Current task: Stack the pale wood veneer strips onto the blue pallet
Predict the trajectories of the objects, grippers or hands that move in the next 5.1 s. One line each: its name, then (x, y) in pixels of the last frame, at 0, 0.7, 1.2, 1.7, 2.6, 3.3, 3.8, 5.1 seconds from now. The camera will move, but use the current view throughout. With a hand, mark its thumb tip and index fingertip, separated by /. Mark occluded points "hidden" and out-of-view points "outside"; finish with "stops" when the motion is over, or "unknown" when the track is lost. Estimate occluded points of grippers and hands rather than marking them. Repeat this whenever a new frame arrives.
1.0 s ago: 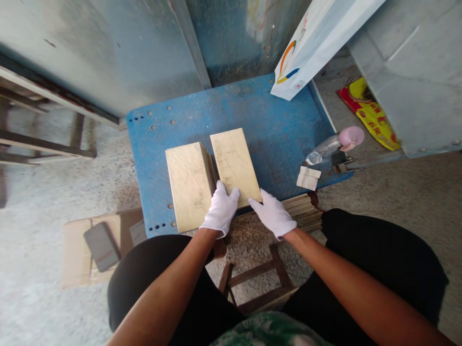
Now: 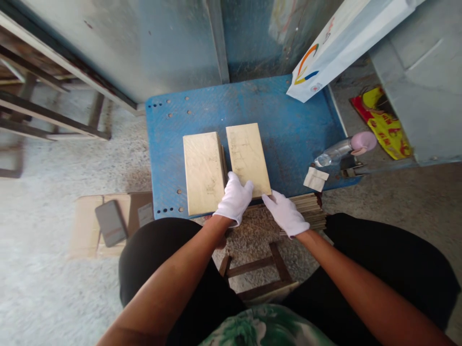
pale wood veneer strip: hidden hidden hidden hidden (257, 227) (273, 245) (269, 250) (269, 182)
left hand: (249, 182)/(238, 174) (261, 200)/(244, 185) (257, 221)/(244, 202) (273, 274)/(264, 247) (252, 257)/(250, 253) (266, 243)/(268, 239) (260, 246)/(263, 247) (242, 214)/(253, 215)
right hand: (264, 197)/(264, 196) (264, 220)/(267, 213) (266, 222)/(264, 208) (262, 224)/(262, 202) (267, 233)/(269, 230) (278, 246)/(288, 244) (273, 233)/(275, 221) (244, 201)/(273, 172)

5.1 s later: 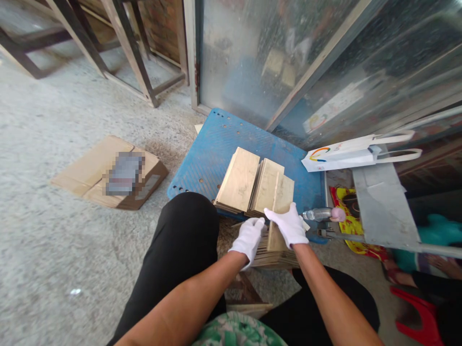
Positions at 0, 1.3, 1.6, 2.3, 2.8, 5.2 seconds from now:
pale wood veneer strip: (281, 208) (271, 185) (271, 188) (271, 188) (271, 188) hidden
pale wood veneer strip: (249, 225) (249, 225) (249, 225) (252, 225) (254, 234) (273, 186)
left hand: (264, 218)/(267, 225) (282, 251)/(282, 255) (280, 249)/(281, 254) (264, 252)/(266, 255) (249, 239)/(241, 222) (278, 246)/(279, 247)
right hand: (267, 210)/(290, 202) (258, 183)/(284, 185) (288, 196)/(293, 198) (264, 229)/(265, 225) (260, 236)/(260, 238) (259, 185)/(289, 182)

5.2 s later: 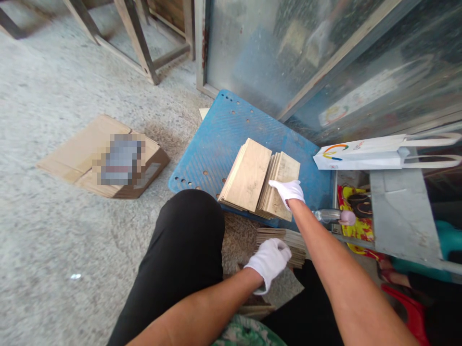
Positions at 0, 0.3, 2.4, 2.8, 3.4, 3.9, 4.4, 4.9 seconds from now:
right hand: (269, 183)/(301, 181) (267, 183)/(300, 181) (258, 268)/(253, 278) (259, 264)/(254, 272) (263, 266)/(257, 268) (265, 268)/(259, 268) (260, 268)/(259, 268) (281, 264)/(308, 268)

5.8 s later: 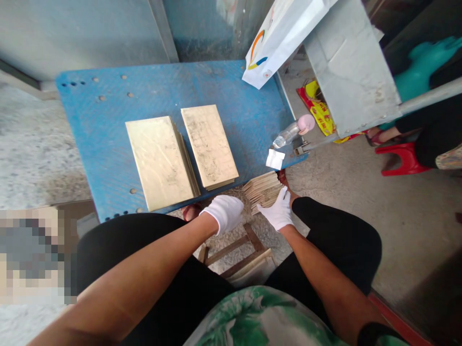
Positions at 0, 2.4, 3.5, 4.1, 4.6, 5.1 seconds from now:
pale wood veneer strip: (269, 198) (252, 144) (234, 140) (234, 141) (237, 144) (237, 144)
left hand: (242, 215)/(236, 211) (255, 157)/(255, 155) (238, 230)/(240, 219) (239, 222)/(241, 220) (241, 220)/(241, 223) (244, 223)/(242, 224)
right hand: (259, 204)/(287, 186) (245, 179)/(259, 155) (234, 158)/(254, 141) (238, 152)/(258, 142) (262, 203)/(291, 188) (258, 204)/(286, 188)

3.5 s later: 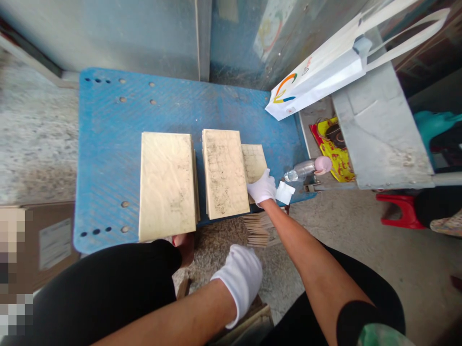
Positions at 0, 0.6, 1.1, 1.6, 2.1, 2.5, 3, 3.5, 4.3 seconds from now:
pale wood veneer strip: (253, 170) (254, 173) (259, 178) stops
pale wood veneer strip: hidden hidden (279, 238) (276, 237) (287, 249) (310, 283) (275, 229) (273, 222) (264, 170)
left hand: (242, 280)/(245, 265) (245, 271)/(246, 266) (249, 271)/(247, 271) (251, 275)/(247, 273) (252, 268)/(250, 266) (276, 289)/(278, 261) (282, 244)/(276, 247) (283, 231)/(279, 227) (245, 271)/(248, 258)
right hand: (246, 185)/(268, 171) (251, 180)/(273, 173) (268, 242)/(301, 230) (262, 241)/(296, 228) (276, 250)/(308, 234) (294, 283)/(345, 250) (255, 272)/(294, 239) (252, 259)/(290, 220) (248, 182)/(277, 168)

